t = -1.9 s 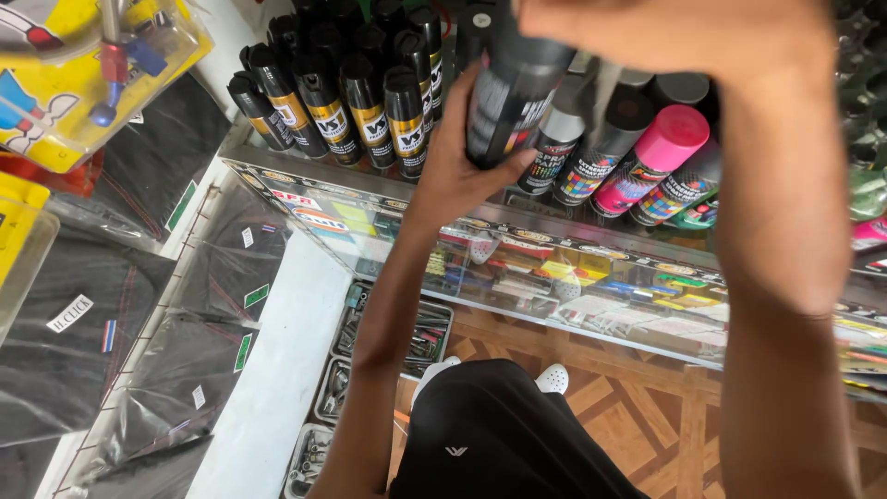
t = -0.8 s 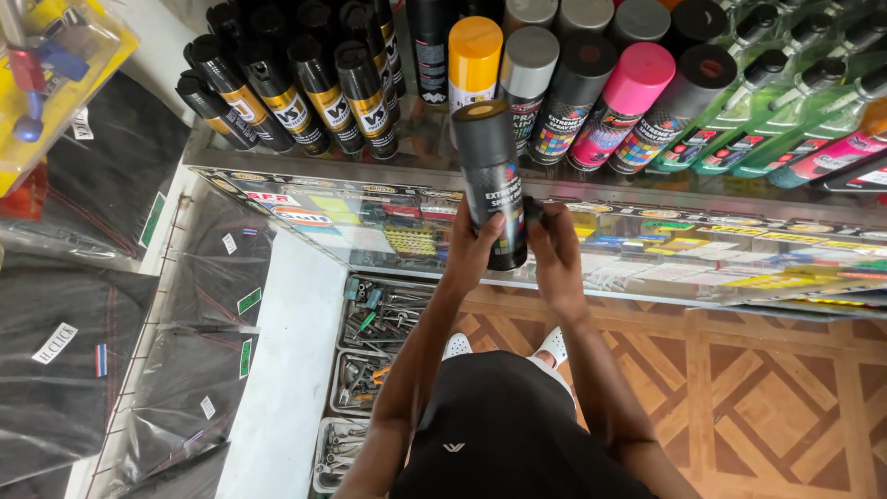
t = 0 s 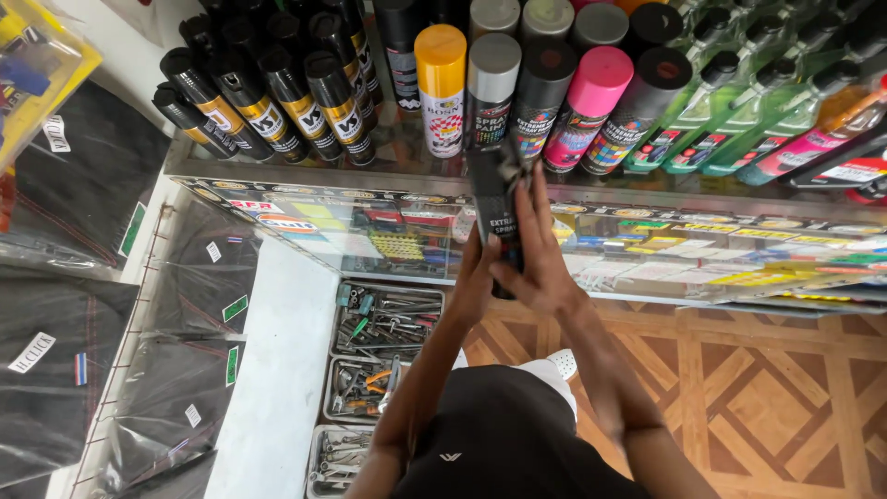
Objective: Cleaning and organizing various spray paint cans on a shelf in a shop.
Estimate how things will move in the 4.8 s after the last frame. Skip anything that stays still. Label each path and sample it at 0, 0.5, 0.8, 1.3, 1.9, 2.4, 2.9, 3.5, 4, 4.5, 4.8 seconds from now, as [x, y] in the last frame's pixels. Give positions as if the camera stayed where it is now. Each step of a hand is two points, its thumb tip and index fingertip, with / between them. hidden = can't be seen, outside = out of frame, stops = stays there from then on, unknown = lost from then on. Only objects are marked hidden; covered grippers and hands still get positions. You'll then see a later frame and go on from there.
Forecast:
black spray paint can with grey dot on cap: [499, 215] [559, 228] [576, 228] [578, 219] [620, 218] [614, 219] [608, 221] [588, 212] [568, 211] [632, 224] [613, 214]
dark wiping cloth: [511, 169] [587, 182] [601, 205] [621, 238] [630, 205] [659, 180] [632, 190] [628, 185] [614, 192] [659, 187] [642, 211]
left hand: [497, 232]/[484, 207] [557, 245]/[549, 222] [577, 236]/[555, 213] [581, 234]/[565, 213] [616, 229]/[593, 200] [613, 230]/[598, 202] [608, 227]/[586, 201] [584, 215]/[569, 196] [543, 212]/[552, 204] [629, 218]/[609, 196] [617, 222]/[590, 190]
right hand: [487, 269]/[514, 191] [566, 286]/[585, 203] [590, 342]/[601, 266] [609, 338]/[618, 248] [605, 305]/[623, 219] [637, 291]/[648, 194] [615, 279]/[636, 190] [613, 284]/[628, 188] [598, 282]/[616, 203] [625, 281]/[660, 192] [611, 294]/[636, 224]

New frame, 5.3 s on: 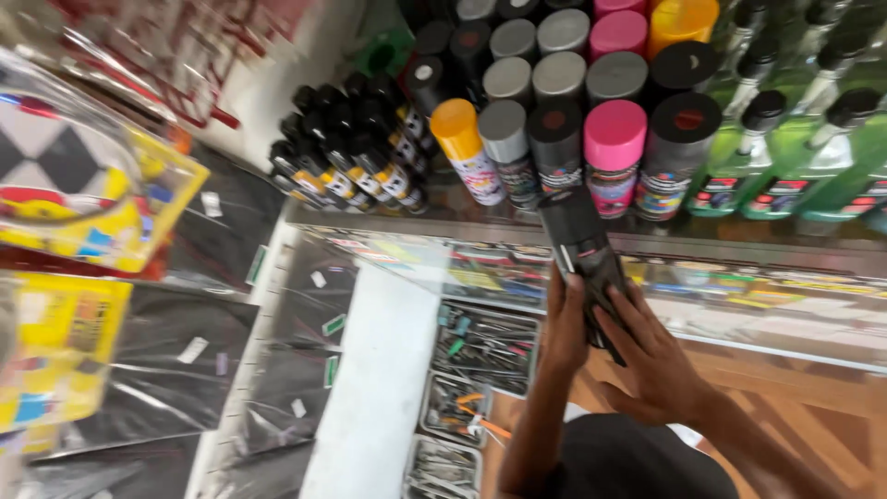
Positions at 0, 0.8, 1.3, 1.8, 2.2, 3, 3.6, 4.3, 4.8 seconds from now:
black spray paint can with grey dot on cap: [582, 263] [624, 278] [632, 275] [637, 284] [652, 290] [636, 288] [605, 280] [621, 305] [619, 305]
dark wiping cloth: [607, 298] [648, 245] [640, 257] [658, 247] [688, 243] [674, 360] [679, 354] [667, 386] [726, 366]
left hand: [572, 283]/[567, 255] [620, 298]/[605, 260] [614, 302]/[601, 261] [629, 301]/[617, 264] [648, 302]/[636, 272] [650, 306]/[625, 264] [647, 307]/[604, 273] [668, 337]/[621, 289] [662, 333]/[623, 291]
right hand: [601, 384]/[599, 312] [610, 354]/[630, 269] [605, 362]/[618, 287] [627, 362]/[648, 271] [646, 371]/[674, 270] [646, 403]/[678, 304] [750, 442]/[674, 331] [741, 435]/[658, 341] [788, 393]/[757, 329]

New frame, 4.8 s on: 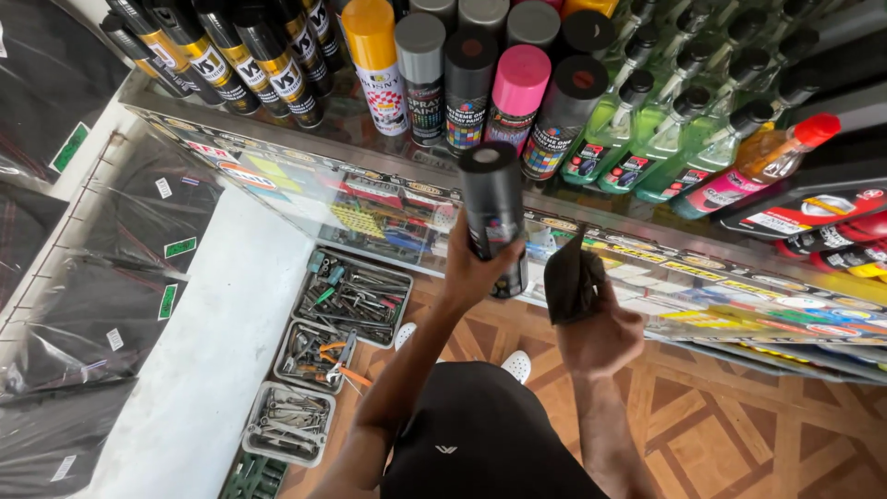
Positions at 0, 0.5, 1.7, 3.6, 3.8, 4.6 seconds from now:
black spray paint can with grey dot on cap: [495, 222] [524, 270] [500, 254] outside outside outside
dark wiping cloth: [571, 280] [505, 222] [513, 206] hidden hidden hidden
left hand: [526, 248]/[499, 209] [545, 302]/[528, 273] [510, 290]/[504, 238] outside outside outside
right hand: [610, 300]/[598, 249] [565, 253]/[533, 183] [511, 250]/[528, 209] unknown

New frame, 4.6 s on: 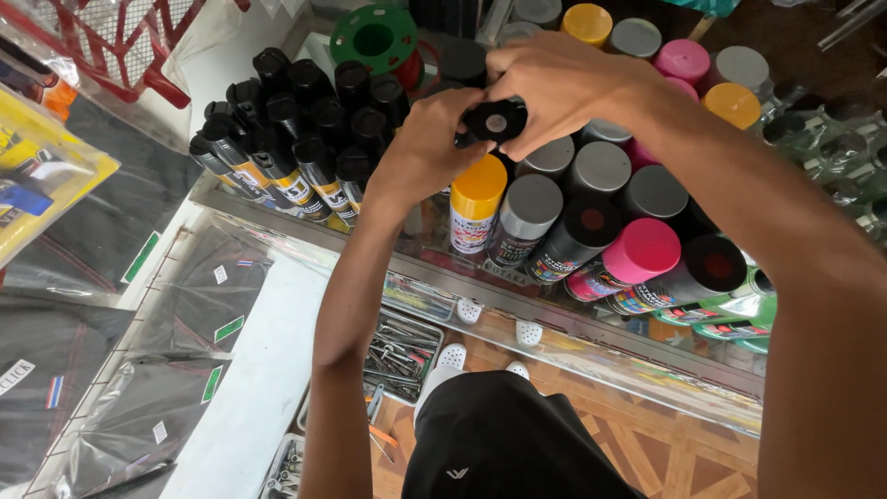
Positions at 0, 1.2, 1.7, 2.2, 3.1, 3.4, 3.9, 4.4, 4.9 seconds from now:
black spray paint can with red dot on cap: hidden [510, 87] [524, 32] [531, 116] [621, 440] [616, 471] [622, 463] [586, 409] [539, 379]
dark wiping cloth: hidden hidden hidden hidden [658, 493] outside outside [624, 438] [551, 418]
left hand: [480, 148]/[485, 99] [504, 78]/[454, 49] [546, 31]/outside [570, 134]/[547, 56] [645, 498]/[632, 439] outside/[634, 476] outside/[625, 456] [586, 442]/[592, 405] [531, 401]/[538, 365]
right hand: [513, 151]/[500, 109] [535, 114]/[507, 58] unknown

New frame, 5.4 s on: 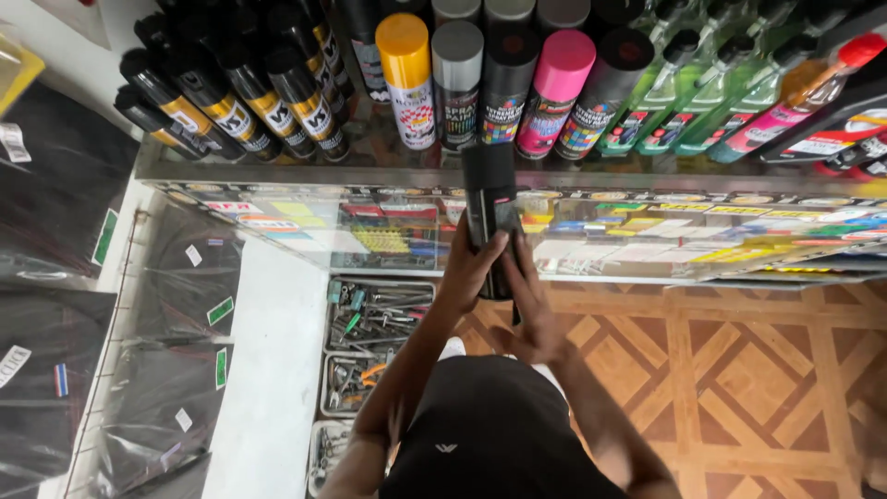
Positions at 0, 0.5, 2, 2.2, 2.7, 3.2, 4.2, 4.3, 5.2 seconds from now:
black spray paint can with red dot on cap: [493, 219] [521, 238] [628, 258] [619, 253] [611, 243] [608, 248] [586, 234] [585, 229] [626, 259]
dark wiping cloth: [513, 249] [544, 258] [663, 291] [639, 243] [638, 305] [632, 284] [651, 305] [629, 313] [676, 252]
left hand: [502, 231]/[493, 203] [508, 242]/[511, 215] [639, 260]/[625, 241] [612, 255]/[610, 232] [627, 251]/[604, 226] [617, 249]/[599, 229] [622, 248]/[588, 226] [621, 245]/[589, 220] [649, 283]/[624, 246]
right hand: [487, 320]/[505, 244] [512, 324]/[541, 248] [651, 344]/[659, 254] [609, 342]/[627, 267] [615, 355]/[624, 280] [614, 350]/[624, 271] [682, 351]/[633, 272] [647, 356]/[629, 283] [671, 282]/[690, 227]

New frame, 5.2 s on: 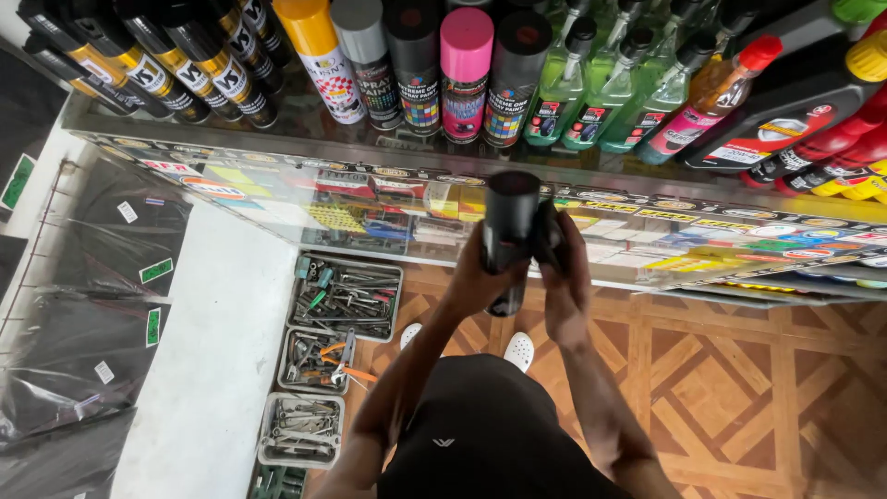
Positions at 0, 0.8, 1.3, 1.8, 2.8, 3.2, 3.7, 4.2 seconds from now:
black spray paint can with red dot on cap: [509, 241] [498, 250] [495, 258] [483, 255] [506, 238] [547, 244] [524, 236] [469, 74]
dark wiping cloth: [547, 236] [509, 203] [517, 207] [507, 196] [548, 293] [576, 309] [569, 295] [555, 82]
left hand: [527, 266]/[509, 229] [508, 290]/[492, 246] [508, 290]/[488, 249] [498, 279]/[490, 240] [546, 253]/[510, 227] [581, 265]/[546, 238] [560, 247]/[521, 223] [493, 139]/[435, 70]
right hand: [540, 265]/[563, 212] [471, 269]/[474, 220] [496, 240]/[515, 210] [494, 235]/[501, 192] [541, 283]/[525, 258] [571, 296]/[553, 276] [573, 279]/[560, 261] [527, 115]/[526, 27]

